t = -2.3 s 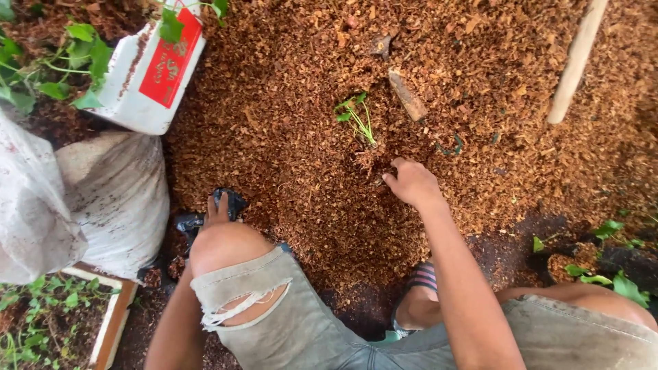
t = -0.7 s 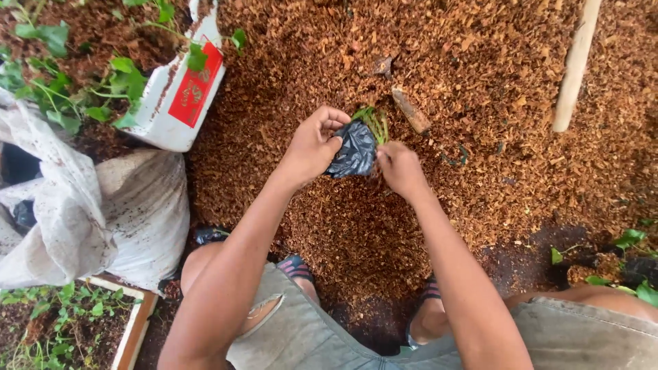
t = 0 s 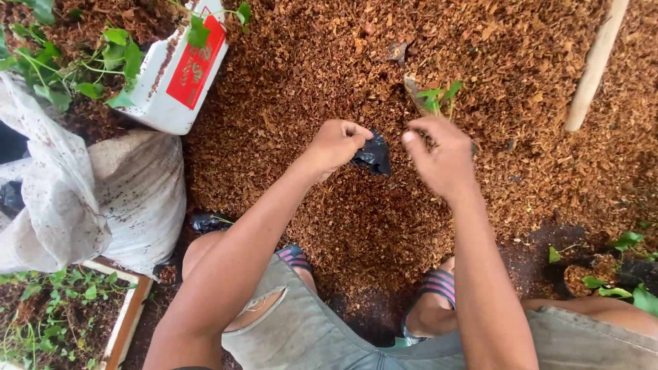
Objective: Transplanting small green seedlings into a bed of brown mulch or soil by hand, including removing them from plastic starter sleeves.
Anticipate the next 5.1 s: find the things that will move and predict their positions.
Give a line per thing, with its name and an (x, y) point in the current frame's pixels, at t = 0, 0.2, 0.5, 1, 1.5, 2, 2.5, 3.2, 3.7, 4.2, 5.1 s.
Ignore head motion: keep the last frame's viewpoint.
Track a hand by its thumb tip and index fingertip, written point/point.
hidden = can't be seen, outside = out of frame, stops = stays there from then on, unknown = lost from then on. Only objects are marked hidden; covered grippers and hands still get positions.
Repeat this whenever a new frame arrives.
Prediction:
black plastic planting sleeve: (373, 154) (367, 152) (375, 140) (383, 129) (376, 124) (383, 131) (386, 150) (366, 171) (380, 163) (383, 167) (380, 169)
green seedling with root ball: (436, 106) (436, 106) (436, 106) (436, 106) (436, 106) (436, 106) (436, 106) (419, 124) (471, 90) stops
left hand: (359, 140)/(370, 137) (355, 135)/(364, 134) (377, 112)/(363, 106) (377, 149)/(369, 139) (357, 129)/(354, 134) (370, 144)/(369, 139) (371, 162)/(376, 150) (348, 166)/(354, 163) (365, 166)/(371, 162) (368, 164)/(375, 159) (359, 175)/(371, 172)
right hand: (412, 132)/(408, 120) (373, 163)/(370, 140) (385, 151)/(375, 147) (398, 141)/(386, 137) (408, 134)/(406, 119) (385, 161)/(383, 149) (381, 172)/(384, 176) (433, 138)/(433, 147) (415, 162)/(423, 162) (412, 170)/(415, 155) (377, 200)/(380, 198)

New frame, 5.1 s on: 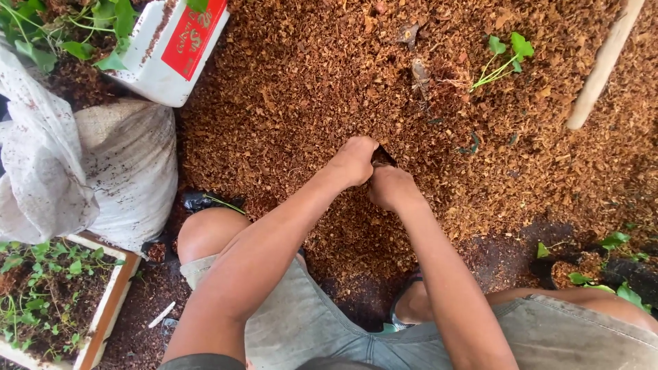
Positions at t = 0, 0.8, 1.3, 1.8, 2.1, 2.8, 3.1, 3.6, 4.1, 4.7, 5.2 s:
left hand: (361, 164)/(373, 161) (374, 164)/(372, 162) (369, 169)/(386, 156) (370, 168)/(383, 158) (367, 170)/(382, 156) (365, 159)/(365, 164) (372, 159)/(374, 161) (375, 158)/(381, 150) (369, 159)/(371, 151) (371, 157)/(371, 150) (381, 147)/(378, 145)
right hand: (377, 190)/(380, 189) (429, 158)/(436, 145) (425, 180)/(422, 168) (404, 173)/(392, 162) (374, 190)/(375, 179) (369, 185)/(371, 182) (376, 180)/(374, 182) (377, 186)/(373, 187) (374, 179)/(371, 175) (368, 188)/(376, 167) (404, 154)/(397, 154)

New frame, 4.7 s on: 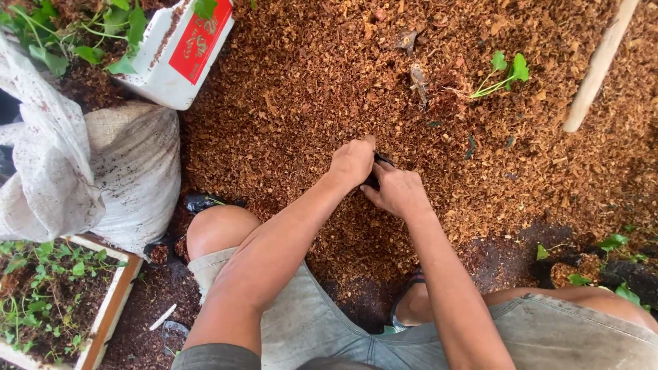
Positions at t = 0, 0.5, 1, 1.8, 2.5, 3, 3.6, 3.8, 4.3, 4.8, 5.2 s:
green seedling with root ball: (491, 86) (491, 86) (470, 98) (437, 114) (396, 89) (390, 87) (356, 70) (390, 87) (372, 77) (375, 79) (419, 92)
left hand: (371, 159)/(371, 152) (381, 149)/(378, 148) (396, 144)/(402, 118) (403, 121)/(406, 93) (401, 108)/(406, 102) (392, 101)/(397, 96) (372, 83)/(376, 78) (398, 102)/(402, 96) (378, 93)/(385, 89) (381, 97)/(387, 91) (406, 113)/(411, 99)
right hand: (367, 190)/(376, 170) (404, 157)/(397, 157) (442, 106)/(454, 107) (411, 121)/(426, 95) (444, 119)/(442, 105) (419, 138)/(431, 89) (432, 127)/(422, 116) (417, 113)/(418, 88) (446, 122)/(453, 110) (427, 133)/(423, 115) (409, 129)/(406, 111)

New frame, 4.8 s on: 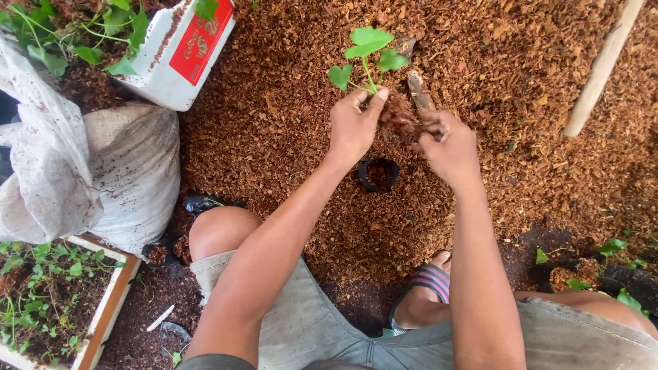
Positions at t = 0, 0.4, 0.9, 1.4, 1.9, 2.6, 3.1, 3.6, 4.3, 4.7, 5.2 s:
green seedling with root ball: (374, 83) (418, 95) (441, 137) (404, 170) (387, 174) (391, 177) (386, 189) (381, 196) (390, 198) (393, 209) (392, 212)
left hand: (380, 100)/(386, 94) (405, 116)/(411, 102) (377, 153)/(384, 152) (369, 169)/(368, 164) (379, 178)/(376, 166) (377, 171)/(376, 177) (369, 179)/(372, 187) (370, 180)/(381, 182) (371, 178)/(383, 180) (373, 189)/(381, 187) (374, 186)/(380, 186)
right hand: (427, 136)/(423, 118) (409, 132)/(405, 114) (411, 146)/(419, 140) (390, 161)/(393, 156) (390, 173)/(390, 170) (380, 184)/(387, 157) (384, 182)/(386, 164) (389, 179)/(382, 173) (415, 178)/(427, 161) (426, 183)/(423, 175) (397, 169)/(376, 157)

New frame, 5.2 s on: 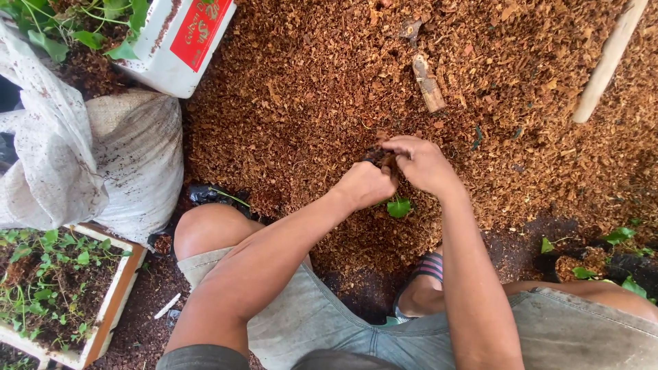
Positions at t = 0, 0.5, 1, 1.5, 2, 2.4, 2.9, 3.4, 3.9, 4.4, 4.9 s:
black plastic planting sleeve: (380, 160) (380, 159) (391, 171) (388, 168) (386, 164) (390, 172) (391, 166) (391, 170) (392, 170) (386, 158) (388, 173)
green seedling with root ball: (397, 202) (398, 198) (394, 151) (390, 144) (397, 167) (393, 158) (396, 148) (396, 155) (403, 169) (406, 193) (394, 162)
left hand: (379, 176)/(385, 176) (378, 170)/(381, 177) (374, 161)/(370, 163) (373, 157)/(371, 160) (379, 171)/(380, 175) (380, 164)/(379, 166) (378, 158)/(381, 159) (382, 160)/(383, 156) (383, 165)/(389, 157) (381, 169)/(392, 169) (383, 156)/(387, 156)
right hand: (403, 158)/(382, 146) (386, 144)/(371, 134) (400, 194)/(404, 172) (400, 152)/(398, 139) (390, 157)/(384, 149) (406, 162)/(400, 145) (392, 170)/(392, 166) (402, 158)/(397, 151) (412, 183)/(412, 175) (412, 141)/(397, 125) (427, 117)/(404, 119)

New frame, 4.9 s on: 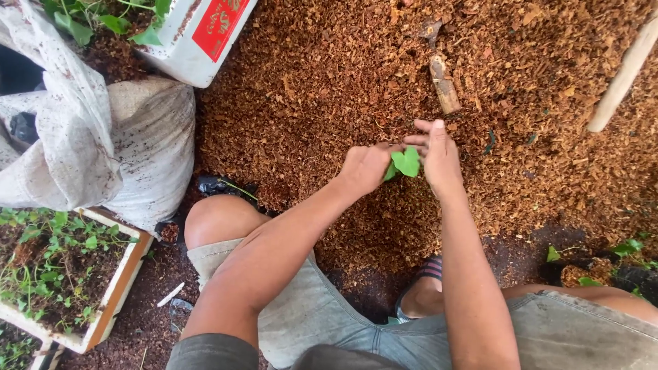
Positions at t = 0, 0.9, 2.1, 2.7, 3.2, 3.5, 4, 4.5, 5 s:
green seedling with root ball: (403, 163) (403, 147) (402, 159) (398, 152) (403, 151) (407, 160) (410, 151) (405, 169) (404, 157)
left hand: (392, 157)/(396, 157) (394, 163)/(388, 160) (397, 166)/(396, 163) (391, 164)/(392, 158) (383, 147)/(385, 141) (387, 152)/(385, 155) (391, 154)/(391, 150) (387, 164)/(380, 162) (386, 156)/(388, 160)
right hand: (439, 118)/(415, 121) (401, 176)/(409, 162) (414, 184)/(416, 173) (412, 167)/(409, 151) (413, 165)/(409, 147) (409, 166)/(409, 143) (406, 163)/(402, 157) (417, 164)/(419, 146) (410, 171)/(411, 148)

